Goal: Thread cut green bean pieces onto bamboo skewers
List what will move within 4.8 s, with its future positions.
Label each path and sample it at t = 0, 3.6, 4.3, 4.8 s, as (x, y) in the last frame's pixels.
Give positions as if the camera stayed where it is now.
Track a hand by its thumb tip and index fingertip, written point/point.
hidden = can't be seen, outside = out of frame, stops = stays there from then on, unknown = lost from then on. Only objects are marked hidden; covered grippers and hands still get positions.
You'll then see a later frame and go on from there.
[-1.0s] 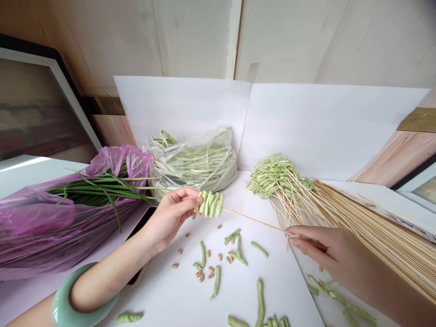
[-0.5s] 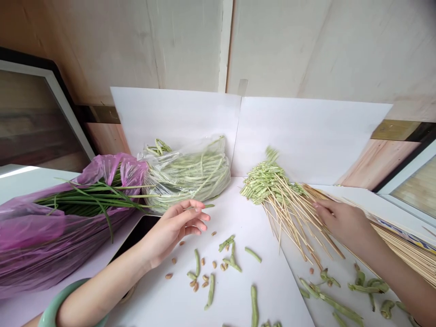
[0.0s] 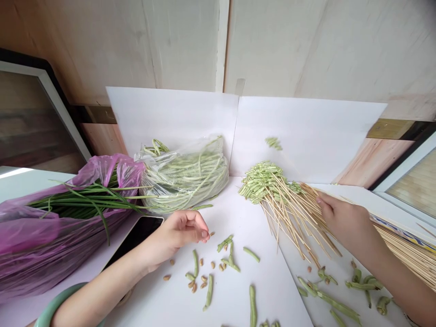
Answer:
bamboo skewer: hidden (331, 249) (328, 265) (326, 271)
left hand: (214, 235)/(208, 235) (207, 299)/(214, 304) outside outside
right hand: (318, 201)/(309, 205) (310, 256)/(315, 297) (292, 275)/(297, 308) (293, 278)/(300, 312)

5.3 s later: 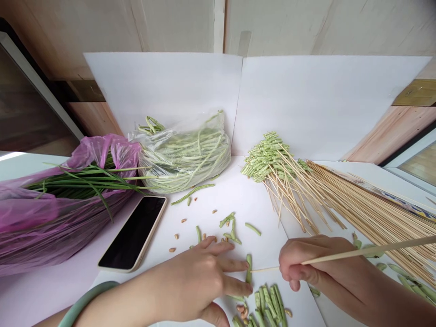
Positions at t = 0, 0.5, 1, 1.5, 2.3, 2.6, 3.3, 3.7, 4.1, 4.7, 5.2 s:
bamboo skewer: (334, 257) (340, 242) (344, 270) (361, 259) outside outside outside outside outside outside hidden
long cut green bean piece: (249, 268) (249, 270) (261, 301) outside outside outside outside outside outside outside outside
left hand: outside/(255, 300) (244, 317)/(251, 281) (229, 293)/(234, 290) (241, 324)/(247, 318) outside/(270, 320) outside/(269, 323) outside/(270, 319) outside/(269, 318) outside/(269, 318) outside/(268, 317) outside/(267, 321)
right hand: (289, 262)/(297, 287) (295, 248)/(298, 274) (335, 277)/(333, 299) (325, 276)/(332, 319) (386, 325)/outside outside outside outside outside outside outside

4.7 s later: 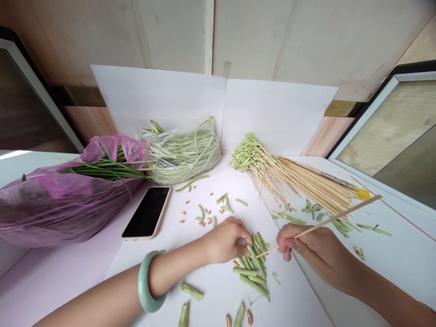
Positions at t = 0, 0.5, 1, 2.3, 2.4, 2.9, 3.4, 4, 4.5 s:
bamboo skewer: (313, 228) (341, 223) (344, 220) (324, 218) (325, 219) (336, 223) (350, 259) (327, 255) (312, 253)
long cut green bean piece: (257, 261) (265, 259) (267, 245) (260, 256) (260, 256) (261, 254) (274, 264) (257, 224) (251, 228)
cut green bean piece: hidden (260, 255) (261, 242) (255, 256) (254, 256) (255, 252) (268, 261) (253, 223) (247, 226)
short cut green bean piece: hidden hidden hidden hidden hidden hidden (242, 263) (241, 216) (241, 224)
left hand: (251, 257)/(255, 251) (251, 252)/(255, 249) (243, 255)/(251, 246) (244, 251)/(254, 253) (244, 251)/(252, 253) (245, 253)/(251, 255) (249, 288)/(255, 278) (247, 217)/(241, 217) (247, 222)/(240, 219)
right hand: (289, 236)/(292, 261) (317, 226)/(307, 247) (323, 221)/(311, 236) (304, 222)/(297, 238) (302, 224)/(296, 242) (318, 225)/(309, 236) (360, 249)/(351, 260) (324, 246)/(323, 252) (308, 245)/(314, 255)

